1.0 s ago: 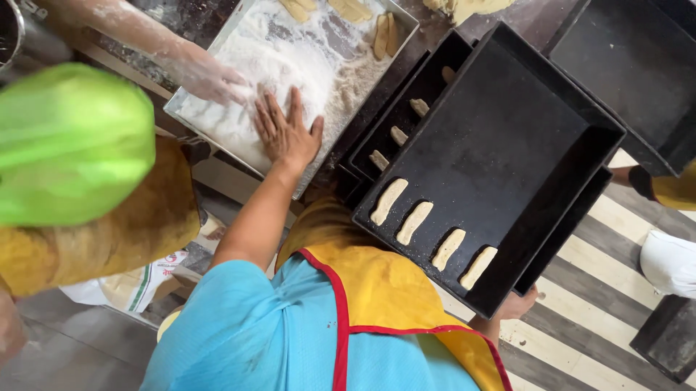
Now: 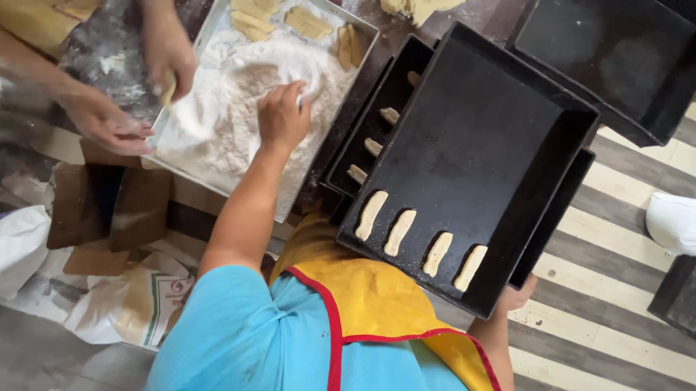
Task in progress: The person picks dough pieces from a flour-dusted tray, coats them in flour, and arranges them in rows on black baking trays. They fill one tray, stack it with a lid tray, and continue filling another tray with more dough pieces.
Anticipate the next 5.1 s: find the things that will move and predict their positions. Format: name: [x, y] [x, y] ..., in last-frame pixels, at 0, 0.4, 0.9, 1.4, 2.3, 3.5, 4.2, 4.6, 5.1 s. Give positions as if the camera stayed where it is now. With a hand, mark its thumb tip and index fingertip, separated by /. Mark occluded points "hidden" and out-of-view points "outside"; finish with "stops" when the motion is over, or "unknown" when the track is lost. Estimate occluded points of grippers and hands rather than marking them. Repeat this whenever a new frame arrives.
oblong dough strip: [344, 48] [338, 48] [347, 52] [404, 135] hidden [399, 153] stops
oblong dough strip: [355, 45] [355, 45] [355, 45] [355, 45] [355, 45] hidden [442, 126] [432, 159] [418, 173]
left hand: [310, 97]/[306, 84] [340, 35]/[330, 24] [345, 48]/[334, 29] [400, 116]/[411, 96] [402, 156]/[412, 123] [339, 21]/[336, 20] [455, 107]/[464, 86] [427, 169]/[428, 154] [426, 171]/[432, 135]
right hand: [510, 254]/[520, 270] [526, 260]/[521, 267] [524, 262]/[518, 270] [520, 260]/[520, 267] [524, 257]/[525, 265] [519, 260]/[517, 265] [524, 256]/[518, 264] stops

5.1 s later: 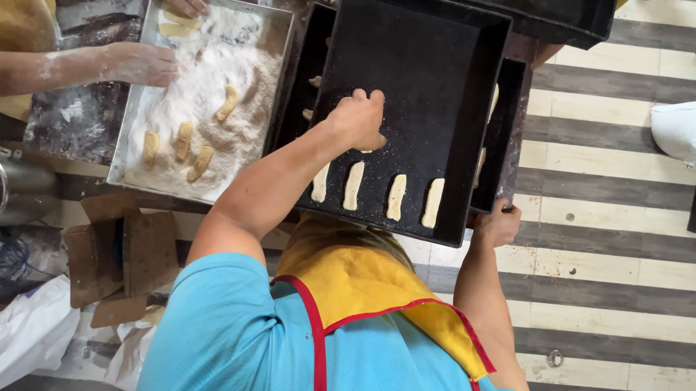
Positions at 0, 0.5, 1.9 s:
left hand: [373, 142]/[369, 105] [365, 102]/[364, 85] [393, 119]/[377, 100]

